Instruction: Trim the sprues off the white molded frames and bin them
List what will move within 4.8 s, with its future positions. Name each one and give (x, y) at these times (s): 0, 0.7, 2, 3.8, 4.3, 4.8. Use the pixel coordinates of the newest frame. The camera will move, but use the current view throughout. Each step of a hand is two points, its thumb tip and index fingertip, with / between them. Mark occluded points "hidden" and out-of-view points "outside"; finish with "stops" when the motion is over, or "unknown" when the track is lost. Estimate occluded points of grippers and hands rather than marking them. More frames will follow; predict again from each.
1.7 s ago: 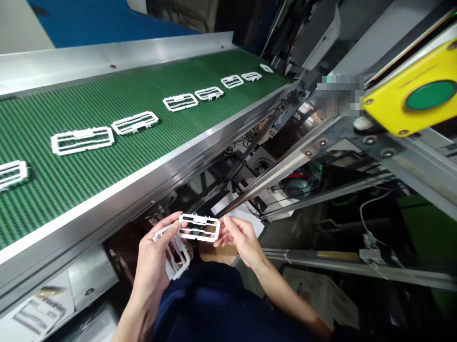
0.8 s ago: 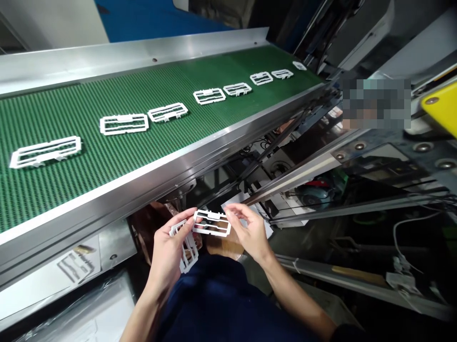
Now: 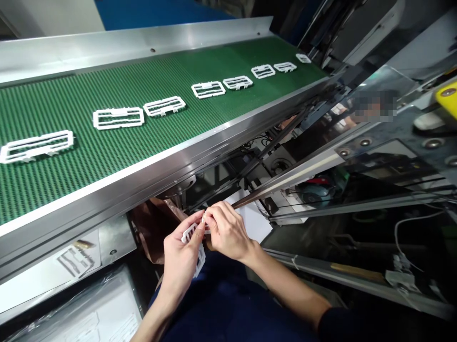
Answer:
white molded frame: (206, 226) (219, 218) (199, 249) hidden outside outside
stack of white molded frames: (196, 252) (194, 246) (195, 252) hidden outside outside
left hand: (209, 223)/(204, 212) (203, 215)/(201, 207) (177, 223)/(197, 221) unknown
right hand: (209, 218)/(206, 220) (242, 204)/(241, 192) (196, 283)/(180, 238) unknown

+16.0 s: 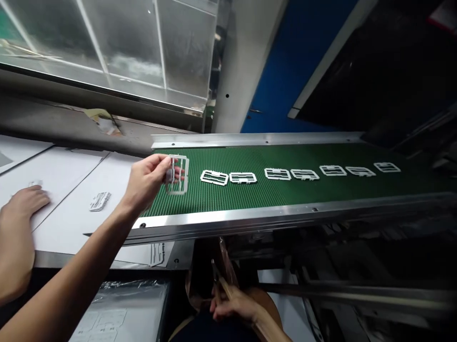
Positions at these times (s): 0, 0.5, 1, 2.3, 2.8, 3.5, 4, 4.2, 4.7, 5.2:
white molded frame: (177, 175) (248, 301) (252, 308) outside outside outside outside (246, 332) (243, 323) (244, 326)
cutting pliers with tan handles: hidden (274, 286) (270, 286) (269, 331) (270, 333) (273, 328) (276, 301) (274, 308) (272, 314) (274, 302)
left hand: (175, 164)/(179, 166) (243, 278)/(247, 276) (249, 287)/(250, 282) (249, 313)/(244, 326) (251, 316)/(247, 328) (253, 321)/(251, 331) (261, 326)/(261, 320) (252, 310)/(259, 305) (245, 296)/(260, 298) (246, 298)/(261, 300)

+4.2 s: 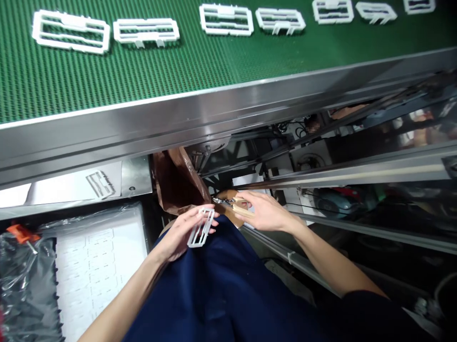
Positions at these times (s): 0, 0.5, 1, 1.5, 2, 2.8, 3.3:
white molded frame: (201, 228) (195, 226) (196, 227) (202, 232) (200, 235) (188, 230) (190, 229)
cutting pliers with tan handles: (232, 204) (231, 209) (233, 201) (209, 202) (201, 209) (213, 187) (192, 203)
left hand: (204, 214)/(214, 208) (193, 206)/(212, 203) (194, 208)/(213, 205) (204, 212)/(219, 215) (204, 214)/(218, 216) (188, 210)/(208, 209) (191, 209)/(207, 213)
right hand: (239, 216)/(235, 201) (237, 218)/(233, 202) (238, 211)/(236, 206) (219, 218)/(211, 201) (218, 221)/(205, 206) (216, 198)/(211, 190) (208, 217)/(196, 203)

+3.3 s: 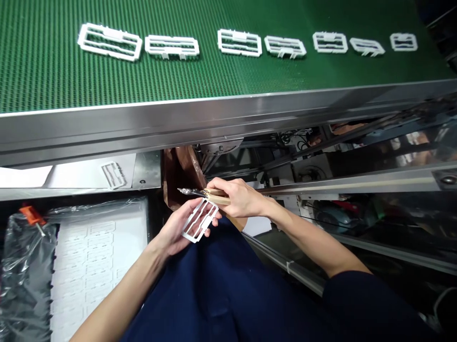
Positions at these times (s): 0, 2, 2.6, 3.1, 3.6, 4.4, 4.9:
white molded frame: (201, 219) hidden (173, 213) (180, 219) (173, 211) (169, 213) (183, 216)
white molded frame: (110, 42) (92, 40) (210, 210) (207, 216) (210, 206) (206, 212) (203, 225)
cutting pliers with tan handles: (204, 195) (221, 201) (244, 180) (230, 197) (230, 193) (226, 198) (220, 213)
left hand: (202, 201)/(217, 206) (95, 42)/(78, 24) (212, 196)/(214, 196) (206, 201)/(208, 198) (197, 191)/(198, 195) (196, 198)/(193, 205) (203, 206)/(200, 214)
right hand: (218, 210)/(208, 195) (219, 214)/(216, 203) (233, 195)/(234, 189) (222, 217)/(223, 205) (223, 210)/(225, 202) (220, 215)/(221, 205) (212, 229)/(214, 219)

